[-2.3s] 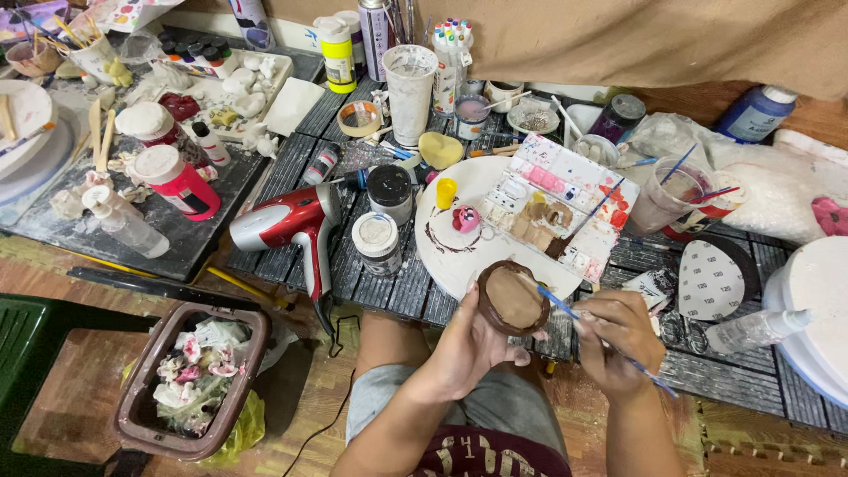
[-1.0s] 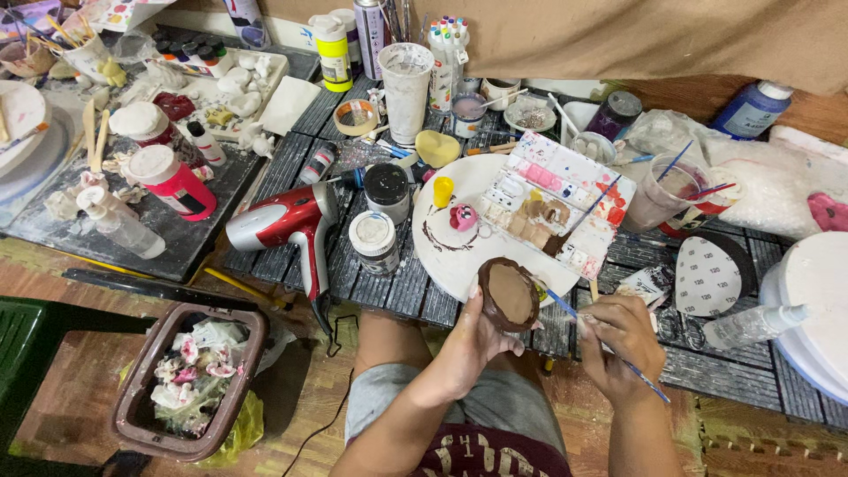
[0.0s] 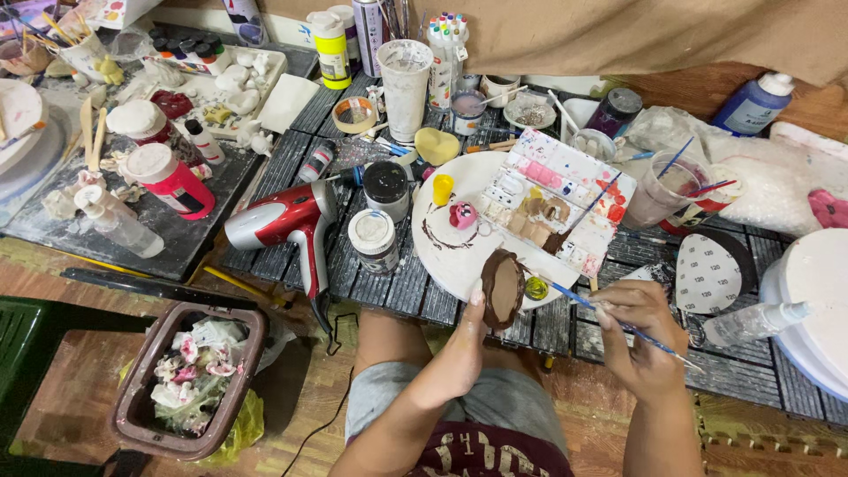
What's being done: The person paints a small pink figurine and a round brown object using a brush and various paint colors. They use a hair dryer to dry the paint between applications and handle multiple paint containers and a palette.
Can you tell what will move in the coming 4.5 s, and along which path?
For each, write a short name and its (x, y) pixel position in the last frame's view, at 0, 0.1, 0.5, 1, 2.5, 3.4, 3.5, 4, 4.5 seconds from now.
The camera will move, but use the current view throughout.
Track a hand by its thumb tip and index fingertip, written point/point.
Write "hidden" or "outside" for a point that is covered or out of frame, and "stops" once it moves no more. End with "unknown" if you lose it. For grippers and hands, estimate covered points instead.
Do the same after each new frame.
blue paintbrush: (610, 318) (607, 317) (608, 321) (606, 324) (616, 349) (608, 343) (609, 352) (607, 347) (601, 345)
left hand: (474, 297)/(496, 276) (475, 297)/(493, 274) (474, 298)/(488, 273) (479, 298)/(502, 266) (485, 301)/(517, 255) (484, 303)/(515, 256) stops
right hand: (599, 310)/(612, 314) (598, 309)/(611, 315) (594, 311)/(608, 315) (594, 312)/(609, 319) (596, 333)/(617, 337) (583, 326)/(605, 333) (576, 345)/(597, 341) (581, 331)/(607, 331) (584, 331)/(604, 327)

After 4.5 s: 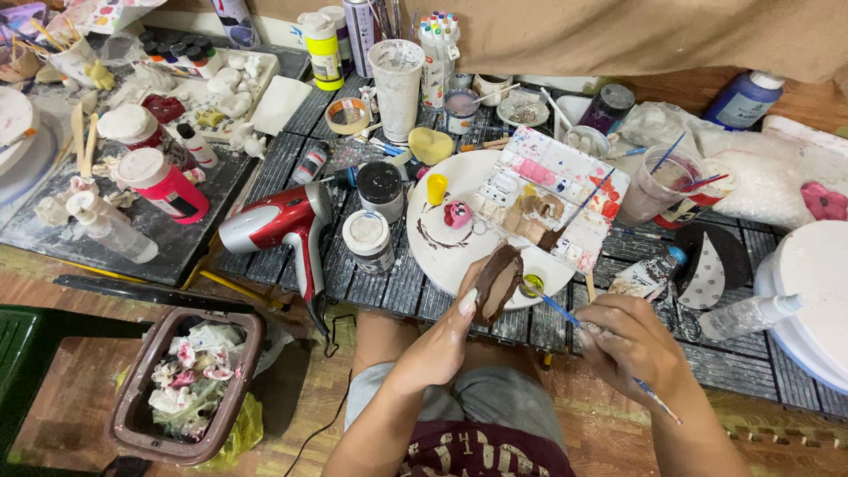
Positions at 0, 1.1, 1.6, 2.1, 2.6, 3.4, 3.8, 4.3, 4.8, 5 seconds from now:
round brown clay piece: (498, 282) (496, 284) (482, 281) (494, 295) (482, 287) (450, 266) (450, 269) (445, 267) (432, 272) (410, 278)
blue paintbrush: (596, 342) (594, 344) (639, 337) (683, 319) (682, 348) (689, 308) (625, 279) (620, 261) (595, 259) (595, 259)
left hand: (471, 289)/(503, 251) (465, 289)/(492, 256) (442, 264)/(498, 265) (453, 268)/(505, 272) (439, 269)/(498, 251) (415, 259)/(447, 236) (421, 267)/(446, 242) (414, 265)/(434, 235) (405, 268)/(428, 236) (382, 273)/(406, 239)
right hand: (579, 328)/(598, 324) (578, 334)/(599, 335) (628, 323)/(650, 326) (680, 311)/(699, 325) (700, 357)/(711, 359) (717, 313)/(703, 319) (631, 274)/(631, 278) (662, 262)/(650, 256) (671, 287)/(682, 286) (668, 295)/(683, 300)

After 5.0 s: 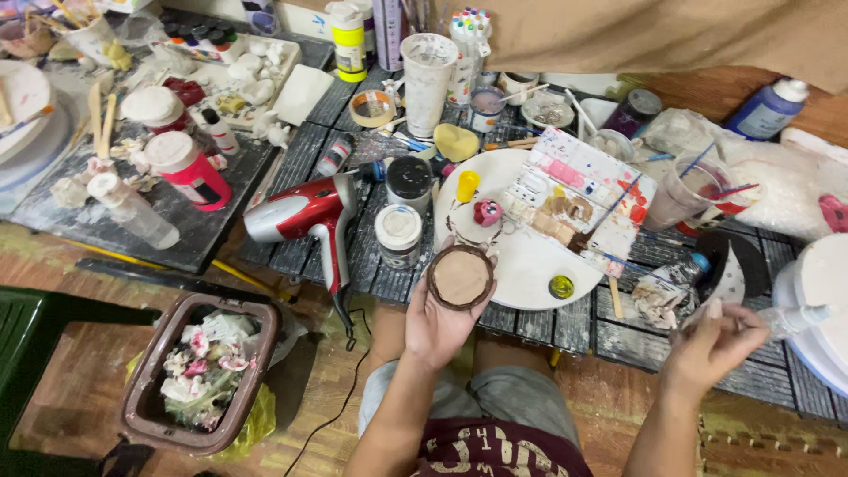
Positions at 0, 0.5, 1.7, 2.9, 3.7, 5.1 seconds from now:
round brown clay piece: (460, 277) (236, 297) (489, 267) (520, 273) (516, 281) (516, 281)
red and silver hair dryer: (307, 212) (321, 201) (745, 239) (655, 235) (569, 218) (580, 221)
left hand: (429, 270)/(454, 237) (203, 321)/(206, 267) (446, 262)/(471, 224) (489, 264)/(513, 244) (445, 258)/(441, 232) (597, 367)/(582, 312)
right hand: (713, 309)/(727, 315) (329, 279)/(347, 225) (681, 307)/(728, 264) (692, 297)/(738, 264) (617, 271)/(634, 217) (630, 280)/(651, 228)

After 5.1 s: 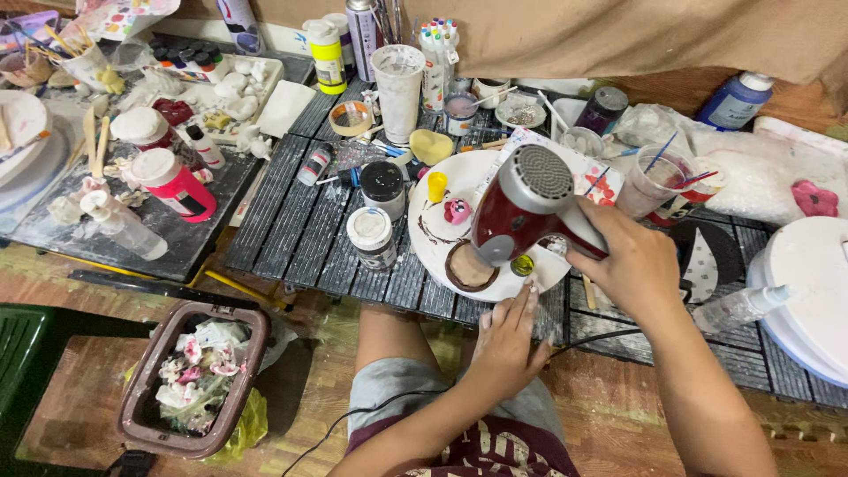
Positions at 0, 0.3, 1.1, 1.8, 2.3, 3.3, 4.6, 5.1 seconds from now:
red and silver hair dryer: (525, 205) (499, 212) (516, 239) (492, 213) (583, 188) (289, 209) stops
small yellow paint bottle: (437, 187) (437, 187) (437, 187) (437, 187) (437, 187) (437, 187) (430, 175) (428, 164)
black bottle cap with yellow inside: (522, 265) (522, 265) (522, 265) (522, 265) (522, 265) (522, 265) (405, 131) (396, 113)
left hand: (551, 343)/(532, 291) (541, 353)/(523, 293) (543, 364)/(517, 297) (542, 363)/(516, 300) (525, 359)/(517, 297) (313, 225)/(299, 230) (428, 194)/(424, 144) (426, 179)/(419, 136)
right hand: (569, 255)/(582, 203) (544, 257)/(549, 201) (560, 282)/(567, 227) (537, 256)/(542, 199) (573, 272)/(617, 226) (548, 311)/(587, 276) (442, 174)/(433, 132) (446, 163)/(432, 143)

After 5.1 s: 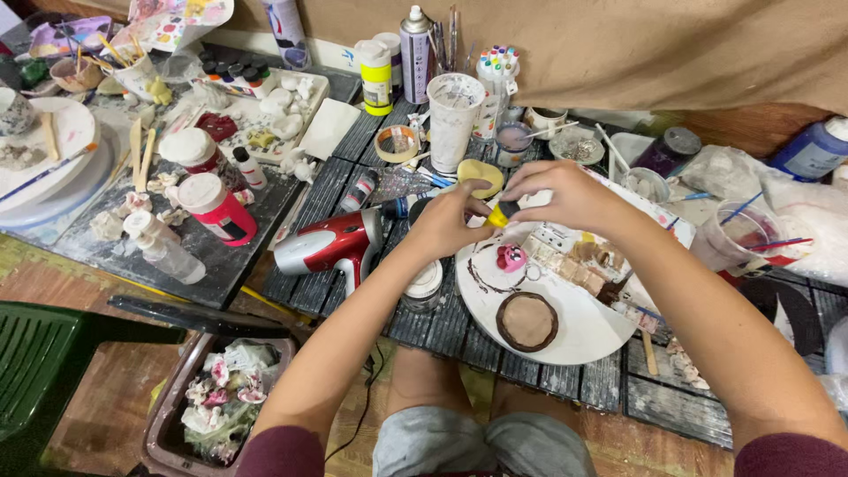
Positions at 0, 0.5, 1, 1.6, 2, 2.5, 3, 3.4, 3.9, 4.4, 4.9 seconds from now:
small yellow paint bottle: (497, 217) (537, 237) (607, 288) (604, 310) (623, 321) (624, 321) (608, 314) (558, 254) (519, 216) (529, 251) (529, 251)
black bottle cap with yellow inside: (509, 208) (564, 238) (642, 283) (658, 322) (673, 322) (671, 331) (669, 338) (577, 250) (526, 201) (534, 240) (534, 240)
paint-stained rectangular palette: (599, 252) (599, 252) (599, 252) (599, 252) (599, 252) (599, 252) (599, 252) (599, 252) (599, 252) (629, 248) (616, 240)
left hand: (493, 232)/(488, 186) (523, 240)/(528, 224) (577, 274)/(571, 266) (570, 272)/(578, 308) (591, 276)/(580, 317) (589, 276)/(584, 318) (562, 256)/(561, 300) (535, 229)/(526, 246) (521, 328)/(515, 267) (541, 368)/(497, 294) (530, 321)/(492, 269)
right hand: (519, 221)/(505, 199) (565, 257)/(568, 226) (630, 276)/(625, 258) (618, 339)/(627, 279) (635, 306)/(639, 288) (649, 290)/(631, 287) (628, 299)/(618, 276) (555, 214)/(565, 252) (511, 206)/(533, 176) (564, 262)/(587, 236) (551, 372)/(607, 335)

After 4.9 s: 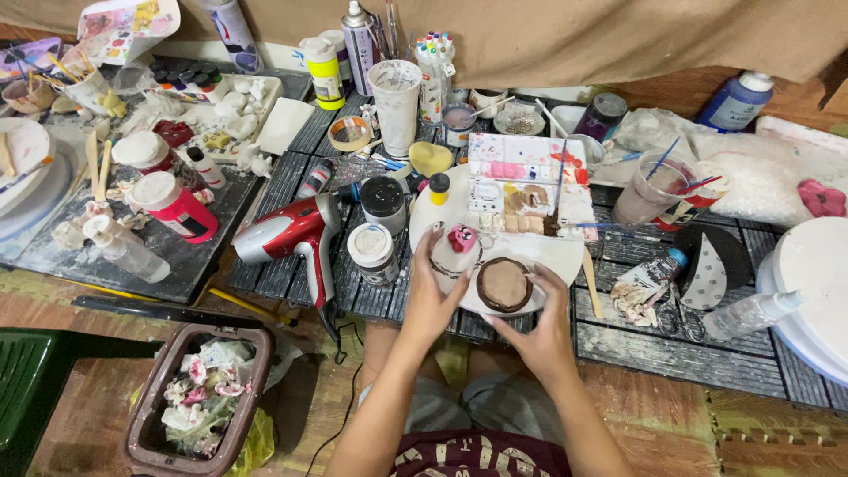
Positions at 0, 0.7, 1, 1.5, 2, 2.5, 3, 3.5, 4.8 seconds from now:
small pink figurine: (461, 238) (456, 240) (467, 255) (489, 275) (490, 277) (489, 276) (483, 275) (478, 279) (476, 282)
left hand: (467, 274)/(426, 229) (468, 249)/(439, 210) (449, 252)/(466, 237) (466, 273)/(494, 266) (462, 272)/(495, 264) (462, 275)/(493, 266) (456, 273)/(493, 267) (453, 275)/(485, 267) (449, 277)/(487, 260)
right hand: (491, 319)/(535, 276) (497, 308)/(542, 268) (529, 309)/(575, 277) (504, 332)/(535, 305) (480, 338)/(499, 298) (478, 336)/(495, 296) (487, 326)/(501, 284) (486, 330)/(494, 285) (485, 343)/(490, 316)

